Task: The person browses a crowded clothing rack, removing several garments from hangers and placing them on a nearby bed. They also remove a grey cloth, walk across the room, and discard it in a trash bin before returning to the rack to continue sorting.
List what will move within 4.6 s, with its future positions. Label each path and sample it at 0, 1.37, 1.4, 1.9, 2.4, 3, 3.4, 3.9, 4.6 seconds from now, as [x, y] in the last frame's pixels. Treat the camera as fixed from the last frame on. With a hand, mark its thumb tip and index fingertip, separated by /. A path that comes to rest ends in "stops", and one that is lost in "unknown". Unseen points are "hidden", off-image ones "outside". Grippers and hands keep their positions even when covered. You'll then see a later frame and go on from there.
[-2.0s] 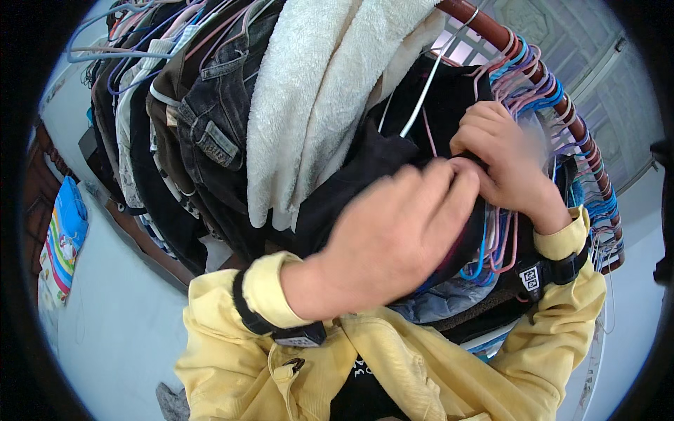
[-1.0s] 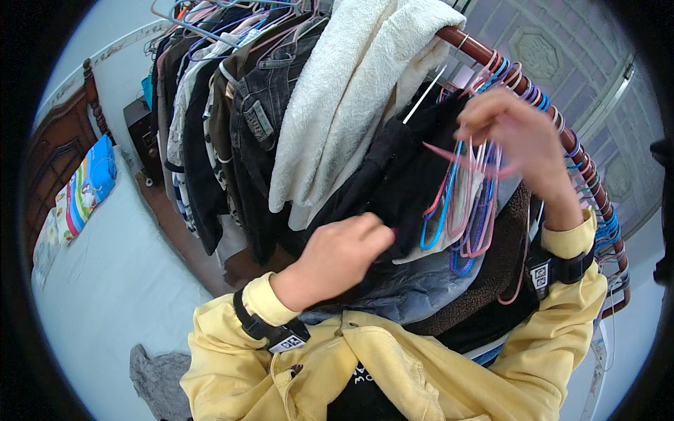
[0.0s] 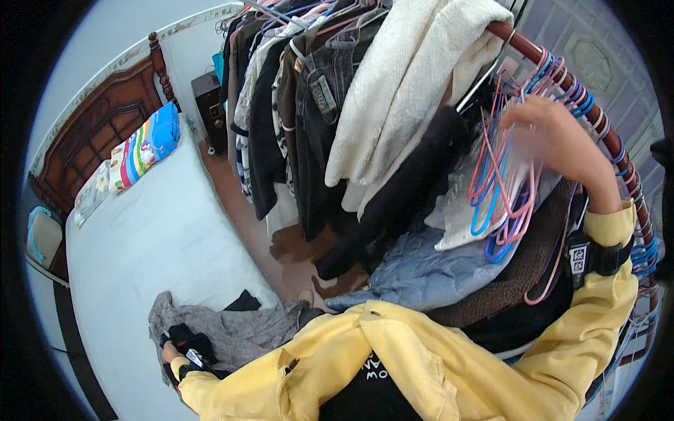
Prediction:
black garment with purple and blue trim: [192, 347] [226, 400] [226, 400] hidden hidden hidden hidden hidden hidden
black trousers on white hanger: [405, 189] [230, 305] [225, 310] [231, 341] hidden hidden hidden hidden hidden
white fluffy towel: [405, 89] [405, 89] [405, 89] [405, 89] [409, 66] [534, 66] stops
dark denim jeans: [321, 121] [321, 121] [321, 121] [321, 121] [372, 101] [428, 171] [445, 170] [438, 182] [436, 144]
brown trousers with white trim: [292, 116] [292, 116] [292, 116] [292, 116] [292, 57] [304, 77] [345, 130] [305, 121] [334, 114]
left hand: [166, 331]/[167, 331] [124, 337]/[119, 323] [121, 344]/[117, 333] [143, 297]/[142, 290] [294, 67]/[295, 46] [298, 43]/[299, 39] [314, 185]/[315, 184] [281, 146]/[299, 145] [325, 163]/[337, 160]
right hand: [524, 139]/[513, 126] [511, 137]/[510, 133] [512, 136]/[510, 133] [524, 130]/[514, 115] [404, 40]/[366, 21] [493, 162]/[488, 134] [501, 158]/[486, 136] [492, 162]/[474, 137] [414, 217]/[406, 183]

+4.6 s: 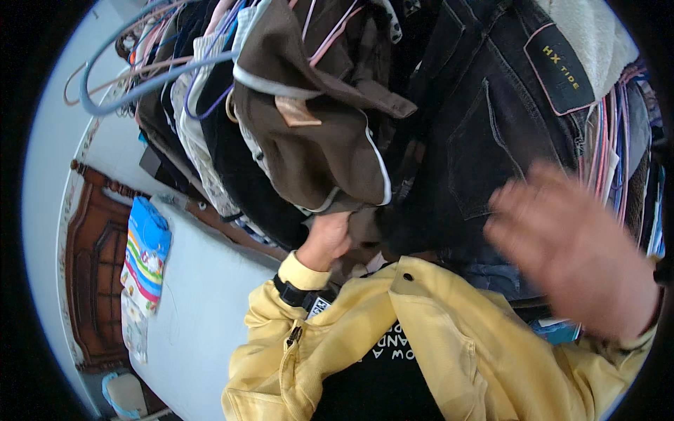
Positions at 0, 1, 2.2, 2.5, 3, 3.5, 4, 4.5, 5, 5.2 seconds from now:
brown trousers with white trim: [321, 126] [312, 94] [330, 106] [340, 76] [340, 76] [340, 76] [340, 76] [328, 85] [365, 132] [432, 159]
lilac wire hanger: [321, 26] [321, 26] outside outside [478, 31] [473, 29] [473, 28] [472, 29] [473, 63] hidden
light blue and purple hangers: [147, 68] [147, 68] [147, 68] [329, 42] [277, 44] [244, 40] [252, 56] [246, 99] [285, 111] [285, 111]
left hand: [351, 191]/[360, 178] [340, 209]/[344, 185] outside outside outside outside [274, 17]/outside [313, 45]/[296, 13] [356, 25]/[339, 1] [478, 76]/[443, 59]
right hand: [524, 263]/[509, 232] [312, 251]/[306, 238] outside outside outside outside outside [480, 18]/outside [599, 162]/[625, 80] [589, 134]/[573, 54]

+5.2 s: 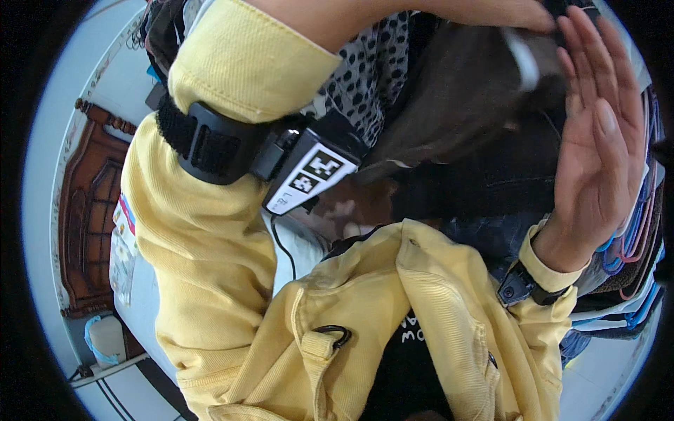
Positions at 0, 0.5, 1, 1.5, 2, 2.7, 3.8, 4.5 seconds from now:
brown trousers with white trim: [463, 95] [457, 106] [454, 130] [426, 133] [448, 74] stops
light blue and purple hangers: [307, 26] [307, 26] [307, 26] [307, 26] [307, 26] outside [508, 40] [583, 30]
white garment with black spots: [369, 74] [369, 74] [369, 74] [369, 74] [369, 74] [369, 74] [329, 73] [311, 63]
left hand: [524, 22]/[488, 2] [450, 194]/[451, 173] [445, 250]/[450, 244] [246, 190]/[255, 174] [246, 11]/outside [259, 8]/outside outside outside

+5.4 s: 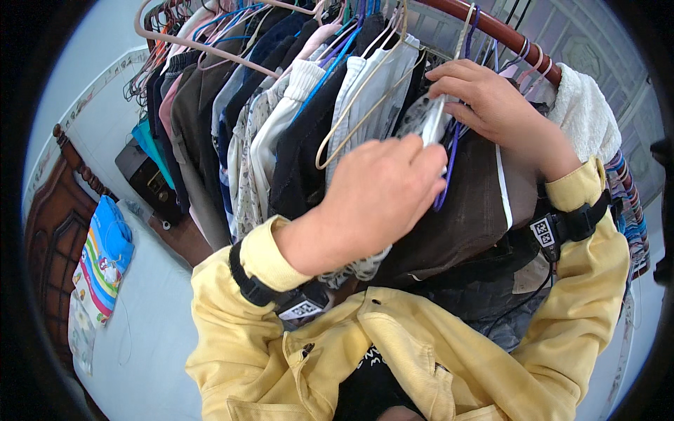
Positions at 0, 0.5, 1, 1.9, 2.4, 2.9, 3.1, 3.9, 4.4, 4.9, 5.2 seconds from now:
light blue and purple hangers: [500, 184] [470, 182] stops
white garment with black spots: [395, 174] [381, 211] [329, 276] [304, 249] [325, 246] [267, 252] [262, 249] [260, 251] [251, 242] [258, 247] [279, 265]
white plastic hanger: [448, 89] [512, 122] [430, 137] [430, 137] [437, 154] hidden hidden hidden hidden hidden hidden
beige wire hanger: [363, 105] [363, 105] [363, 105] [363, 105] [426, 179] [474, 210] stops
light grey ribbed trousers: [369, 105] [369, 105] [369, 105] [369, 105] [416, 176] [416, 173] [474, 161] stops
black jeans with rhinestone design: [300, 158] [300, 158] [300, 158] [300, 158] [300, 158] [300, 158] [300, 158] [391, 180] [391, 170] [408, 163] [415, 206]
white trousers on purple hanger: [279, 116] [279, 116] [279, 116] [279, 116] [279, 116] [279, 116] [279, 116] [282, 168] [281, 156] [308, 136] [322, 120]
bright blue hangers: [326, 76] [326, 76] [326, 76] [326, 76] [326, 76] [326, 76] [322, 84] [327, 111] [327, 111] [327, 111] [363, 126]
left hand: [437, 187]/[425, 170] [367, 232]/[357, 220] [323, 278]/[309, 276] [320, 87]/[311, 73] [422, 136]/[428, 110] [286, 136]/[287, 100] [284, 156]/[289, 129] [258, 148]/[279, 121] [248, 145]/[269, 108] [262, 140]/[264, 117] [308, 173]/[308, 134]
right hand: [449, 104]/[438, 91] [497, 64]/[485, 76] [468, 115]/[451, 103] [471, 137]/[457, 125] [458, 88]/[429, 74] [436, 62]/[422, 55] [384, 71]/[346, 50] [503, 123]/[485, 113] [503, 125]/[483, 115] [479, 128]/[450, 119] [440, 77]/[383, 60]

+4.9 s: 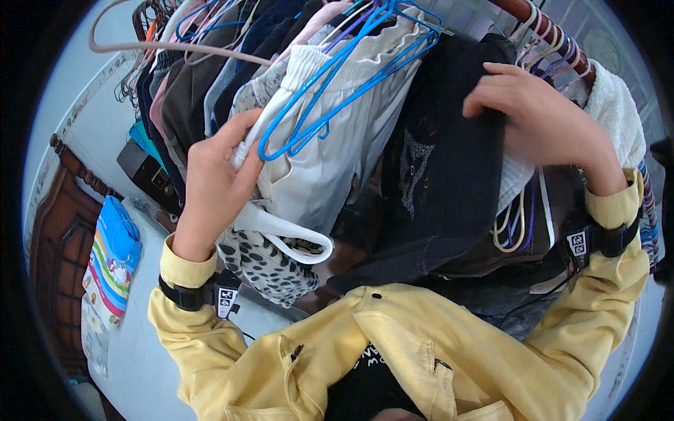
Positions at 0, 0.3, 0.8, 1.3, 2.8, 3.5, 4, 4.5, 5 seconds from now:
white garment with black spots: [269, 258] [290, 284] [324, 308] [324, 271] outside hidden hidden hidden hidden
black jeans with rhinestone design: [442, 174] [415, 248] stops
white trousers on purple hanger: [321, 142] [339, 127] [430, 134] [423, 146] outside [322, 400] stops
bright blue hangers: [337, 95] [379, 116] [477, 161] [465, 163] hidden [459, 130] [462, 143] [472, 161] [467, 158]
grey patterned top: [258, 93] [258, 93] [258, 93] [258, 93] [258, 93] [258, 93] [349, 131] [404, 156] [383, 158]
left hand: [264, 141]/[266, 114] [321, 181]/[320, 137] [414, 223]/[417, 182] [433, 123]/[438, 73] outside [256, 340]/[252, 322] [317, 114]/[316, 105] [457, 194]/[445, 135] [395, 112]/[406, 62]
right hand: [513, 126]/[482, 115] [473, 67]/[409, 45] [504, 102]/[479, 69] [497, 111]/[485, 105] unknown

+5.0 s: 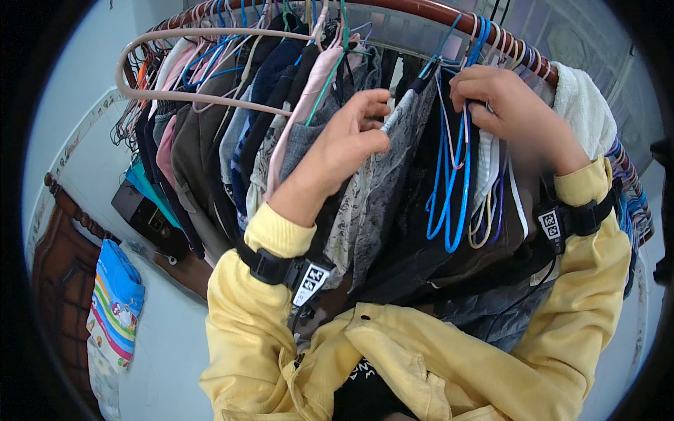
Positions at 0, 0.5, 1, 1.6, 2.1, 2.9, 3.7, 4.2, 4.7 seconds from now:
bright blue hangers: [451, 174] [474, 189] [468, 175] [446, 170] [444, 140] [443, 172] [437, 180] [463, 198] [463, 198]
grey patterned top: [379, 184] [416, 187] [384, 167] [361, 252] outside hidden hidden hidden hidden
teal wire hanger: [442, 53] [425, 102] [430, 154] [459, 74] hidden hidden hidden hidden hidden
dark grey trousers on green hanger: [316, 132] [316, 132] [316, 132] [316, 132] [316, 132] [316, 132] [403, 175] [408, 167] [407, 154]
left hand: [385, 143]/[389, 97] [468, 166]/[448, 147] [423, 234]/[425, 221] [343, 302]/[341, 291] outside [262, 303]/[254, 278] [404, 193]/[399, 154] [437, 209]/[434, 166] [470, 227]/[452, 131]
right hand: [472, 106]/[465, 100] [461, 93]/[439, 87] [452, 94]/[440, 84] [468, 29]/[450, 41] [442, 65]/[416, 55] [444, 100]/[422, 90] [446, 115]/[426, 111] [459, 123]/[439, 117] [442, 92]/[449, 83]

